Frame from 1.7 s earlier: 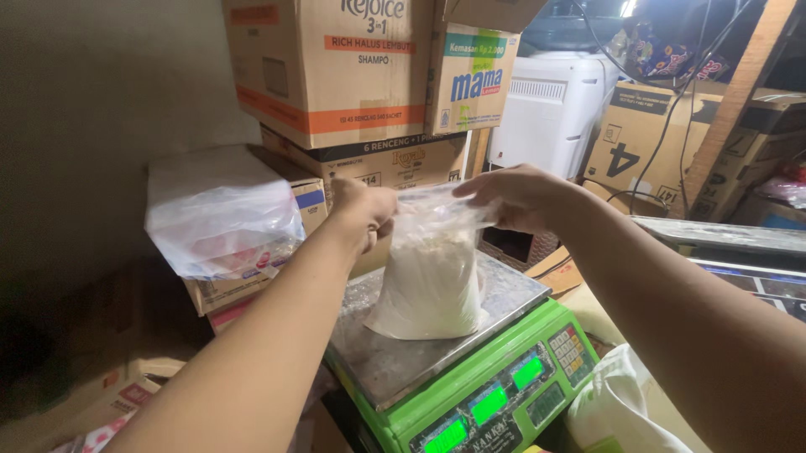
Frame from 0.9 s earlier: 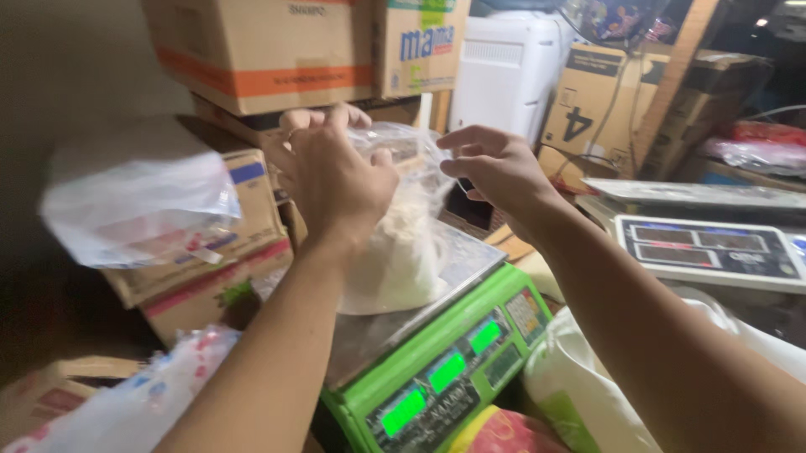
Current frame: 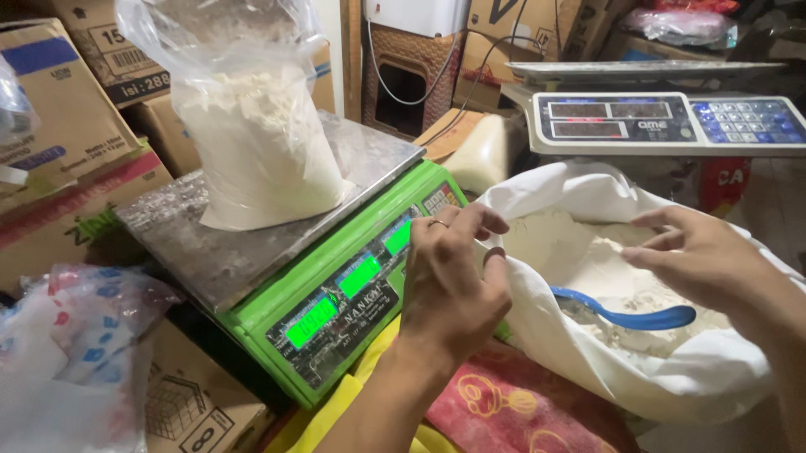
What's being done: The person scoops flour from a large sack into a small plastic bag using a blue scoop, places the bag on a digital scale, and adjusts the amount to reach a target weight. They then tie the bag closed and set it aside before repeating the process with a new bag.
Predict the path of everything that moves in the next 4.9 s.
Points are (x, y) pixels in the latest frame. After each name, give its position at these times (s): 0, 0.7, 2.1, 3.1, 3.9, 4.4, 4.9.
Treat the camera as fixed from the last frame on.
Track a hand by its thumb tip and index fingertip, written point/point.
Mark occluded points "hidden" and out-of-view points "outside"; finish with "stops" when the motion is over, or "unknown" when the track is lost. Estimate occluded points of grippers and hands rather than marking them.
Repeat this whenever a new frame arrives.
blue plastic scoop: (611, 315) (615, 317) (623, 287) outside outside (437, 35) (621, 216)
left hand: (493, 255)/(497, 229) (548, 276)/(498, 254) (578, 294)/(528, 273) outside/(189, 56) (170, 7)/(165, 27) (221, 106)/(234, 120) (420, 185)/(421, 193)
right hand: (626, 256)/(644, 228) (646, 338)/(633, 307) (637, 277)/(661, 314) outside outside (491, 70)/(464, 100) (681, 240)/(637, 251)

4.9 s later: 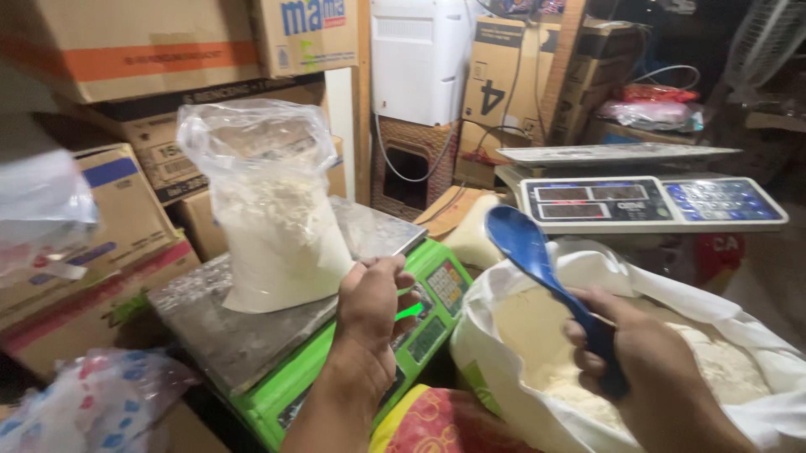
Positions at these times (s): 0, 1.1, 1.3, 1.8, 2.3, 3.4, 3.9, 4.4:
blue plastic scoop: (549, 279) (560, 315) (561, 327) (610, 330) (585, 259) (337, 123) (352, 102) (325, 126)
left hand: (397, 260)/(400, 265) (468, 300)/(469, 307) (451, 295)/(451, 304) (473, 303)/(475, 311) (437, 305)/(441, 314) (311, 305)/(319, 311) (264, 299)/(277, 300) (272, 301)/(283, 303)
right hand: (597, 297)/(568, 307) (582, 327)/(582, 339) (593, 337)/(599, 352) (655, 335)/(673, 373) (638, 265)/(648, 298) (364, 120)/(370, 118) (391, 98)/(397, 101) (362, 144)/(357, 123)

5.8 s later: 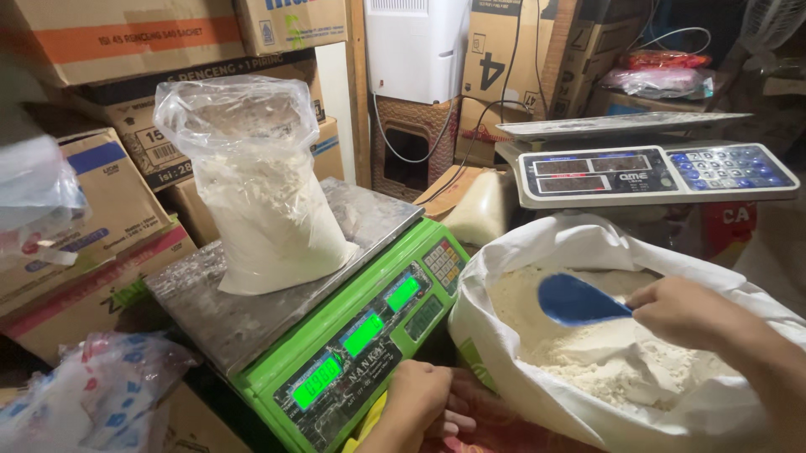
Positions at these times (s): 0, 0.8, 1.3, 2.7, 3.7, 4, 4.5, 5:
blue plastic scoop: (594, 306) (540, 341) (546, 319) (568, 213) (274, 95) (299, 91) (285, 96) (294, 129)
left hand: (443, 377)/(458, 388) (445, 374)/(458, 391) (447, 375)/(461, 384) (444, 319)/(454, 331) (263, 243)/(288, 241) (219, 233)/(244, 229) (207, 241)/(234, 235) (246, 238)/(273, 219)
right hand: (642, 317)/(625, 307) (575, 343)/(566, 349) (579, 329)/(576, 326) (622, 209)/(626, 233) (356, 90)/(355, 96) (371, 79)/(375, 85) (369, 80)/(369, 86) (388, 113)/(385, 126)

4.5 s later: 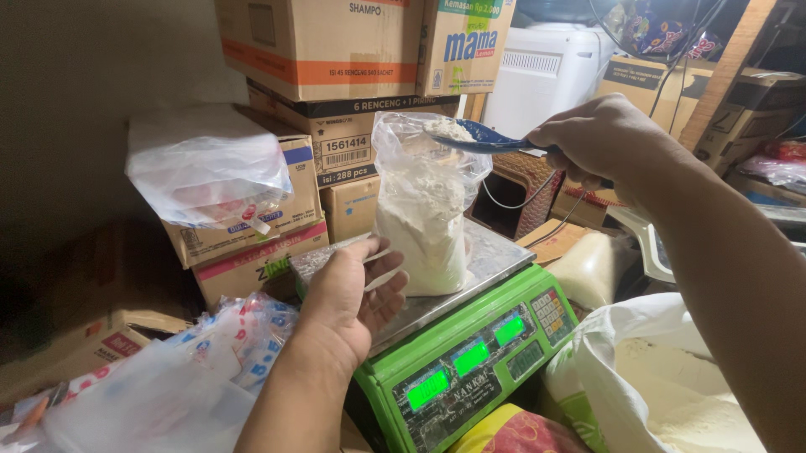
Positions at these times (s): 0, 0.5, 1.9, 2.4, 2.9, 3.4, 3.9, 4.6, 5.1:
clear plastic bag of flour: (423, 209) (423, 209) (423, 209) (423, 209) (423, 209) (423, 209) (416, 215) (541, 296) outside
blue plastic scoop: (497, 142) (525, 172) outside (772, 411) outside stops
left hand: (370, 243)/(385, 243) (399, 248)/(418, 237) (588, 327)/(599, 335) (570, 327)/(579, 336) (520, 296)/(526, 337) (393, 140)/(371, 171) (403, 116)/(403, 131) (497, 42)/(504, 60) (524, 202)/(529, 223)
right hand: (537, 135)/(532, 140) (558, 167)/(547, 177) outside outside/(785, 409) (609, 303)/(617, 334) (481, 148)/(492, 164) (457, 140)/(481, 141) (628, 86)/(668, 90) (783, 288)/(741, 247)

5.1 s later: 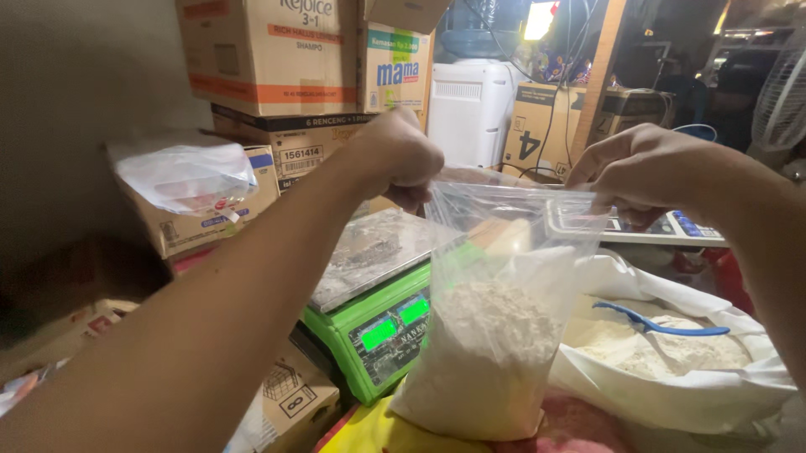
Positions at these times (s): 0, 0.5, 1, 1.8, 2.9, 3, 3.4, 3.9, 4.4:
clear plastic bag of flour: (494, 321) (493, 315) (490, 335) (454, 323) (451, 332) (453, 333) (455, 334) (455, 337) (457, 346)
left hand: (422, 165)/(426, 178) (440, 153)/(432, 157) (525, 152)/(514, 168) (480, 265)/(490, 250) (516, 209)/(502, 227) (495, 217)/(494, 194) (486, 280)/(488, 283) (473, 262)/(479, 285) (492, 282)/(480, 308)
right hand: (591, 208)/(570, 189) (619, 170)/(603, 158) (497, 258)/(496, 247) (442, 95)/(431, 131) (462, 246)/(435, 256) (472, 229)/(450, 238) (469, 190)/(464, 199) (473, 215)/(428, 168) (511, 279)/(505, 265)

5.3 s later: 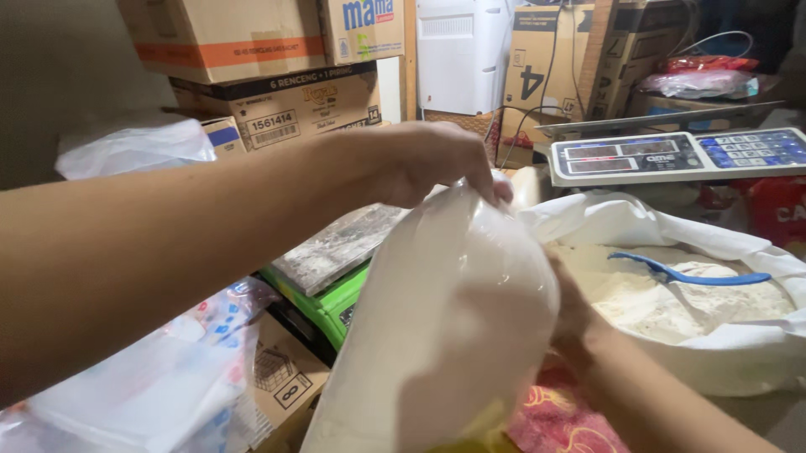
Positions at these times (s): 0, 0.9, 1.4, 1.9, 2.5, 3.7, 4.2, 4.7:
clear plastic bag of flour: (443, 321) (548, 170) (573, 169) (561, 166) (462, 333) (502, 384) (498, 369) (475, 362)
left hand: (502, 187)/(510, 194) (449, 106)/(448, 132) (443, 141)/(445, 137) (427, 131)/(434, 118) (459, 234)/(459, 233) (477, 302)/(469, 261) (477, 263)/(486, 246) (456, 242)/(440, 243)
right hand: (493, 225)/(456, 228) (423, 174)/(420, 189) (448, 194)/(443, 225) (435, 196)/(444, 194) (512, 201)/(495, 223) (465, 263)/(459, 250) (485, 258)/(476, 247) (483, 246)/(540, 226)

